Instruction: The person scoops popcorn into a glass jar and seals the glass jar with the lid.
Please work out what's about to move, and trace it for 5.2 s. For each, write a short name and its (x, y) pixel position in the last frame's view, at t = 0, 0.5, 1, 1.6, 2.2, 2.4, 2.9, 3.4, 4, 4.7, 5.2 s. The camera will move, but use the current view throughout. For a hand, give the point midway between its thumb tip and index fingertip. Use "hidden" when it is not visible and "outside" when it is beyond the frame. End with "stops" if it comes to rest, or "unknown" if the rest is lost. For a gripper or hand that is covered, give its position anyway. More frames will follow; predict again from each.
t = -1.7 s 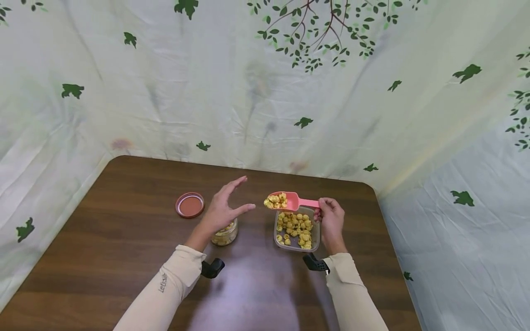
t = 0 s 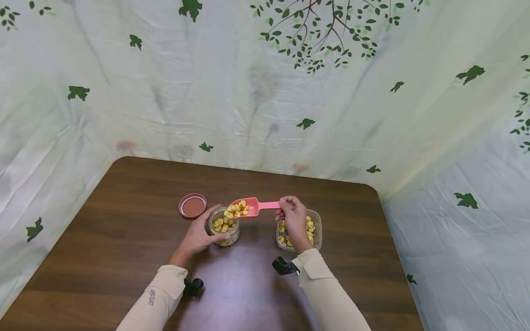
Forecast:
pink plastic scoop: (252, 207) (246, 209) (244, 208) (245, 209) (263, 204) (274, 203) (294, 204) (311, 207) (319, 216) (318, 223) (316, 224)
left hand: (218, 220) (218, 221) (218, 221) (217, 221) (217, 215) (222, 210) (241, 202) (265, 207) (277, 216) (275, 231) (279, 231)
right hand: (273, 200) (267, 201) (262, 199) (264, 198) (286, 198) (296, 198) (316, 200) (333, 204) (340, 213) (336, 219) (332, 220)

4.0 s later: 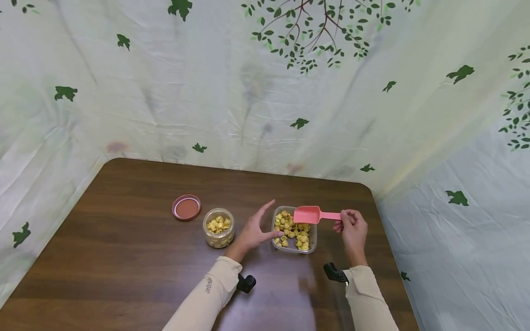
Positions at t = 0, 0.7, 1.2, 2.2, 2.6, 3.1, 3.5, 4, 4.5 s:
pink plastic scoop: (314, 215) (312, 223) (311, 224) (306, 226) (303, 223) (299, 223) (296, 223) stops
left hand: (272, 216) (270, 231) (274, 231) stops
right hand: (334, 212) (330, 218) (327, 220) (321, 218) (317, 218) (313, 219) (311, 220) (310, 221) (313, 224)

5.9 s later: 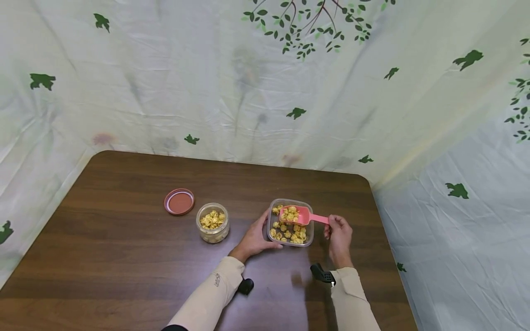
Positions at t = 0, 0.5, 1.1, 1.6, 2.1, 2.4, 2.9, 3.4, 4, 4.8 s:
pink plastic scoop: (303, 216) (302, 209) (293, 200) (280, 197) (266, 195) (258, 196) (247, 200) (238, 205) (234, 206) (233, 206)
left hand: (269, 226) (258, 221) (253, 205) (241, 197) (226, 203) (218, 207) (210, 215) (206, 219) stops
right hand: (322, 216) (321, 210) (313, 199) (301, 194) (287, 190) (280, 189) (268, 192) (260, 196) (254, 196) (251, 195)

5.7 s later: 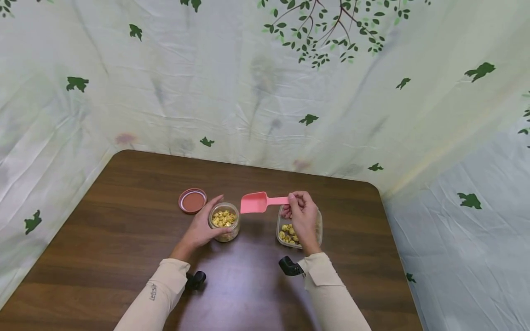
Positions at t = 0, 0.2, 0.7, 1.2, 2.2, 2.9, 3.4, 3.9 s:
pink plastic scoop: (260, 202) (269, 200) (291, 198) (307, 202) (322, 210) (321, 220) (321, 224) (317, 228)
left hand: (220, 213) (223, 209) (232, 202) (247, 201) (274, 217) (276, 228) stops
right hand: (282, 195) (291, 195) (313, 194) (328, 197) (342, 203) (337, 208) (335, 210) (327, 213)

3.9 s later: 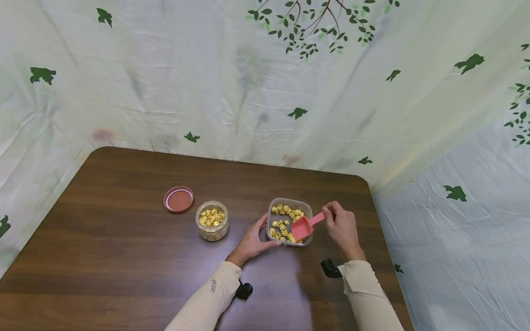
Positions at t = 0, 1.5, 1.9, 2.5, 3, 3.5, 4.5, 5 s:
pink plastic scoop: (306, 225) (300, 229) (297, 229) (292, 228) (291, 228) (292, 229) (300, 223) (299, 214)
right hand: (317, 209) (317, 219) (315, 221) (309, 224) (308, 224) (309, 225) (317, 226) (318, 215)

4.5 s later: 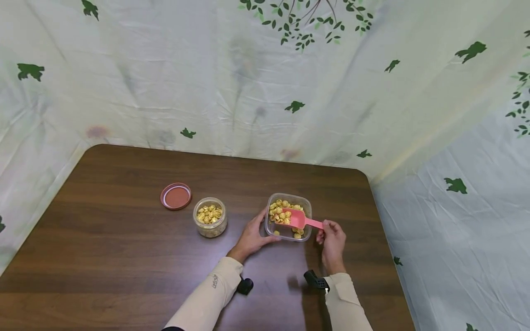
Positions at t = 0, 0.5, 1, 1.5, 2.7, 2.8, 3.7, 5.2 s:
pink plastic scoop: (298, 219) (298, 210) (287, 198) (271, 190) (237, 197) (236, 198) (231, 201) (225, 198)
left hand: (266, 222) (262, 221) (251, 212) (221, 199) (204, 211) stops
right hand: (316, 221) (317, 210) (308, 198) (292, 187) (259, 188) (258, 189) (253, 189) (238, 183)

